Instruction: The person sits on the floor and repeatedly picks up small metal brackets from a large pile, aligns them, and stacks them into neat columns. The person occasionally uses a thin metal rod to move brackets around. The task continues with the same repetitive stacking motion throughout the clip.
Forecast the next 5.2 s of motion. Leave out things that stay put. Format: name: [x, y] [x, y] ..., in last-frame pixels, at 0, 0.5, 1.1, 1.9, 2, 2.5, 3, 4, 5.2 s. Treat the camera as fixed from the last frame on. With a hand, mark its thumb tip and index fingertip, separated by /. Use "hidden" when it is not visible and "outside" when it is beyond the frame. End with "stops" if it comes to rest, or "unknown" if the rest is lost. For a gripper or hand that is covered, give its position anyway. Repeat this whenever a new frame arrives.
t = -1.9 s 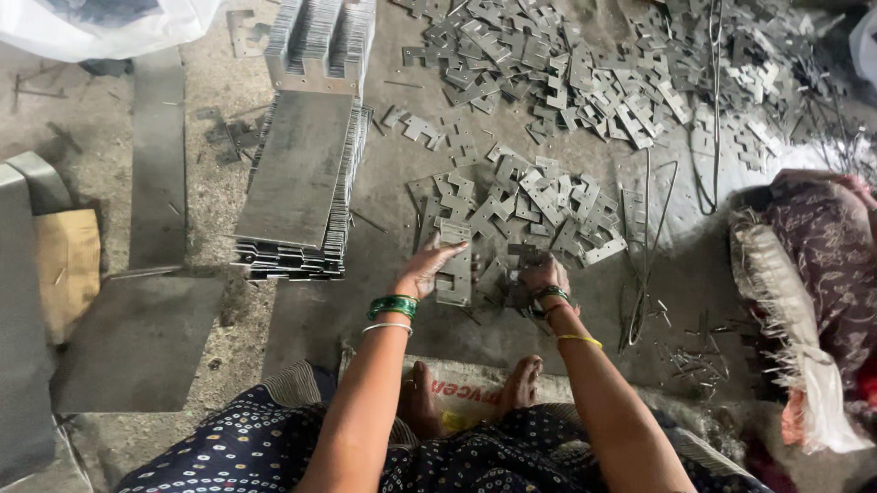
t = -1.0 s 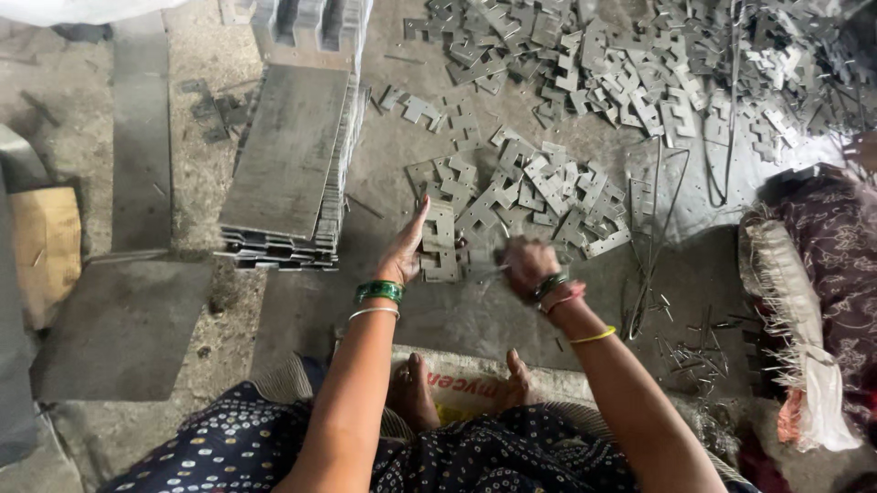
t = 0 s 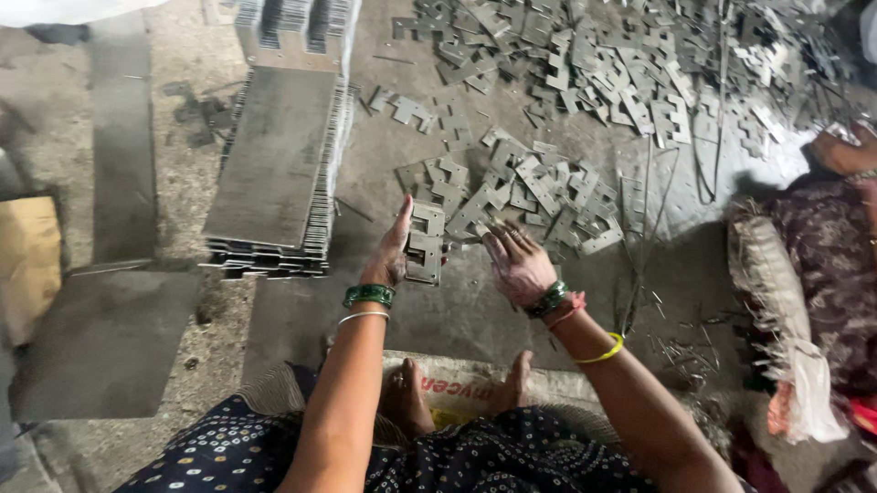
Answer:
stack of E-shaped metal brackets: [425, 242] [455, 250] [473, 250] [471, 253] [472, 256] [467, 253] [450, 242] stops
left hand: [406, 196]/[427, 212] [428, 201]/[468, 218] [450, 202]/[454, 214] [455, 210]/[484, 234] [454, 210]/[483, 234] [445, 209]/[462, 221] [413, 205]/[451, 218] [419, 203]/[419, 207] [436, 204]/[445, 216]
right hand: [496, 256]/[489, 234] [533, 294]/[534, 284] [548, 264]/[558, 261] [538, 272]/[551, 256] [539, 272]/[557, 254] [516, 221]/[523, 207] [532, 205]/[539, 185] [507, 224]/[538, 217] [534, 234]/[527, 215]

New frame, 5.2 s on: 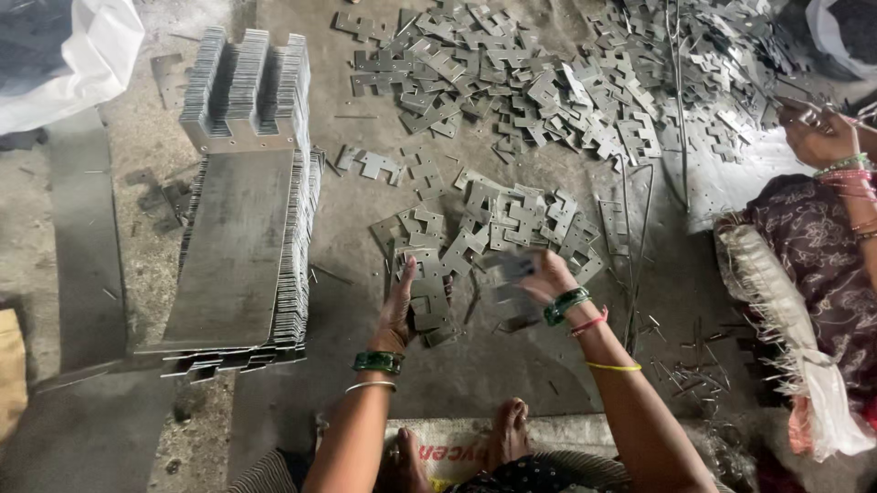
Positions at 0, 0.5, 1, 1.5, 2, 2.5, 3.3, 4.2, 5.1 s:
stack of E-shaped metal brackets: [426, 294] [388, 292] [383, 295] [384, 293] [380, 300] [368, 293] [366, 297] [385, 301] [385, 304]
left hand: [406, 262]/[420, 269] [356, 260]/[379, 260] [347, 263]/[367, 259] [366, 273]/[378, 262] [334, 266]/[361, 259] [334, 271]/[366, 267] [319, 266]/[325, 263] [354, 269]/[372, 261] [350, 274]/[379, 270]
right hand: [514, 277]/[504, 256] [472, 274]/[463, 259] [429, 246]/[452, 247] [460, 292]/[459, 281] [473, 285]/[476, 285] [448, 281]/[446, 263] [452, 323]/[458, 290] [432, 305]/[433, 277] [446, 280]/[456, 259]

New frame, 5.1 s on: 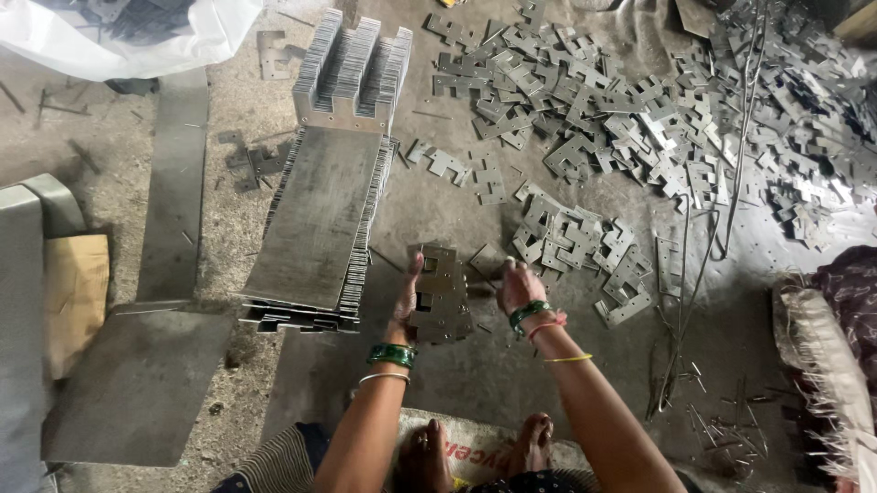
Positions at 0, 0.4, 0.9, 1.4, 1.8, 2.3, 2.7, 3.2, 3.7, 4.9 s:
stack of E-shaped metal brackets: [440, 293] [433, 295] [423, 300] [445, 292] [515, 314] [479, 318] [491, 297] [499, 298] [499, 302] [328, 168]
left hand: [415, 258]/[438, 260] [420, 267]/[438, 269] [401, 257]/[409, 252] [453, 277]/[457, 271] [494, 317]/[499, 298] [467, 318]/[457, 290] [469, 297]/[457, 285] [502, 267]/[494, 255] [496, 280]/[498, 271] [380, 322]/[334, 301]
right hand: [496, 283]/[509, 264] [502, 277]/[510, 258] [474, 324]/[489, 286] [549, 318]/[589, 317] [562, 313]/[568, 291] [502, 333]/[508, 301] [516, 322]/[530, 287] [520, 324]/[548, 278] [507, 327]/[519, 292] [343, 214]/[333, 139]

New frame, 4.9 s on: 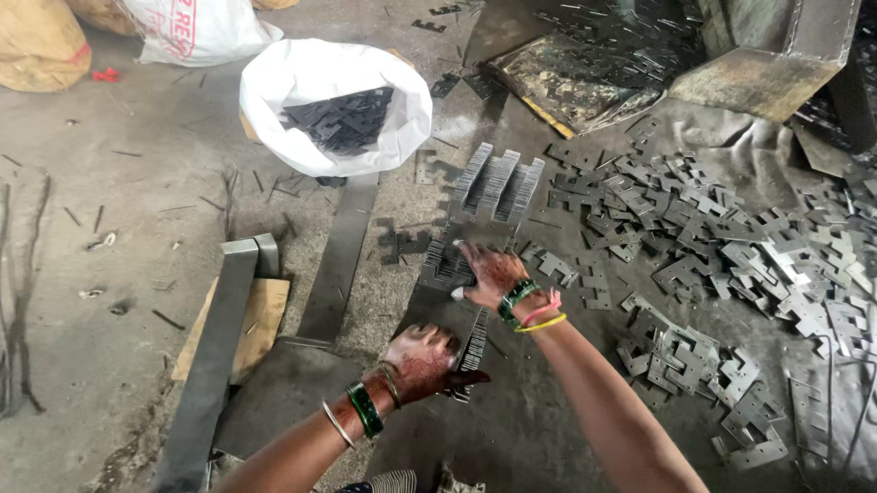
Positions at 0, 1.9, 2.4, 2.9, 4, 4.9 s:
thin bent metal rod: [852, 418] [824, 422] [843, 315] [820, 310] [876, 394] outside
right hand: [461, 296]/[464, 240] [783, 427]/[812, 443] [792, 347]/[800, 359] [780, 333]/[784, 331] [843, 433]/[855, 410] outside

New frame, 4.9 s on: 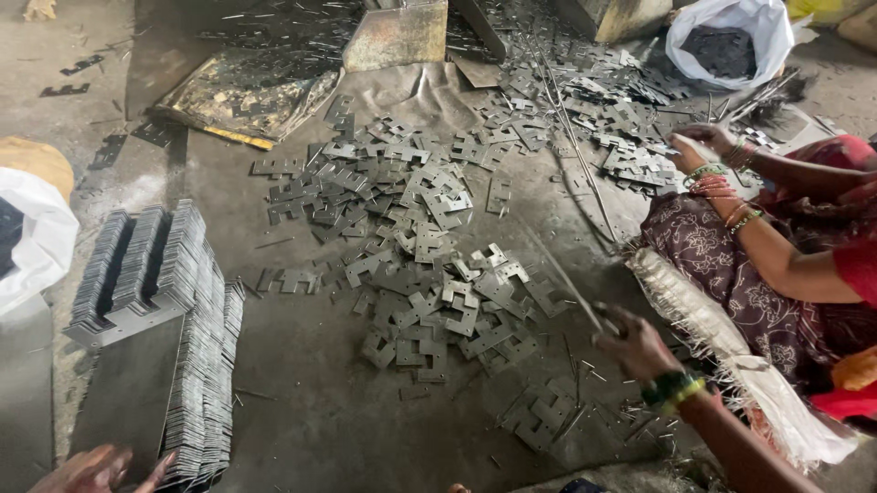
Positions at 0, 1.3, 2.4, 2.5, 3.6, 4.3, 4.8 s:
thin bent metal rod: [565, 281] [494, 222] [553, 223] [540, 232] [651, 301] [552, 320] [469, 254]
left hand: [153, 462]/[126, 449] [149, 492]/[133, 468] [191, 457]/[150, 468] [190, 450]/[150, 462] [177, 455]/[139, 461] [186, 446]/[151, 443] [180, 451]/[144, 450]
right hand: [596, 340]/[599, 306] [500, 279]/[505, 248] [544, 262]/[560, 252] [531, 276]/[541, 266] [702, 376]/[702, 339] [603, 398]/[596, 350] [499, 307]/[500, 272]

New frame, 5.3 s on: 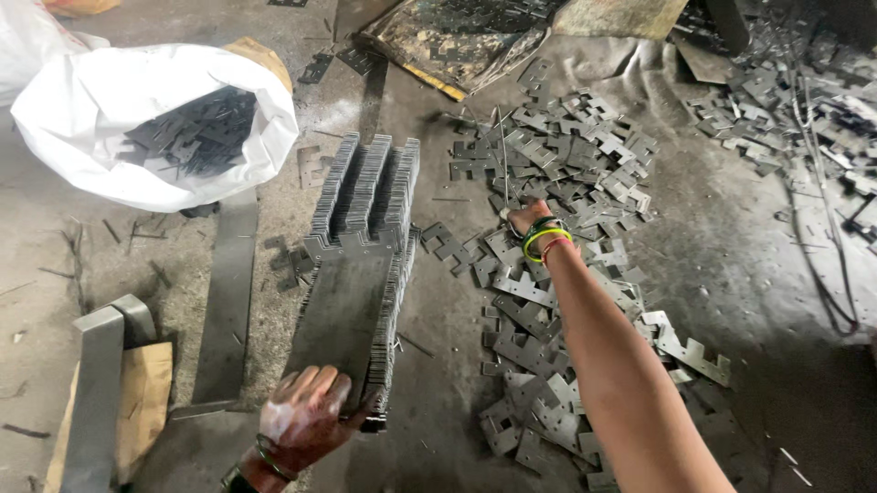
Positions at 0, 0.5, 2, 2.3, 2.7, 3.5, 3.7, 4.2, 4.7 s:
thin bent metal rod: [503, 171] [541, 229] [704, 381] [759, 340] [753, 343] [799, 377] stops
small bunch of E-shaped metal brackets: hidden hidden hidden hidden hidden [523, 337] [529, 322] [571, 393] [565, 391]
E-shaped metal bracket: [725, 492] [725, 492] [725, 492] [725, 492] [725, 492] [725, 492] [724, 429] [648, 399] [658, 409]
left hand: [375, 398]/[341, 392] [372, 400]/[339, 386] [388, 408]/[358, 371] [462, 415]/[455, 362] [539, 402]/[523, 369] [538, 340]/[501, 322] [544, 343]/[525, 323] [570, 374]/[569, 356] [567, 376]/[552, 349]
right hand: [508, 211]/[524, 196] [568, 275]/[569, 253] [706, 425]/[707, 388] [768, 419]/[787, 405] [807, 437]/[821, 405] [756, 441]/[764, 436] [707, 408]/[719, 390] [654, 390]/[651, 338] [652, 373]/[653, 324]

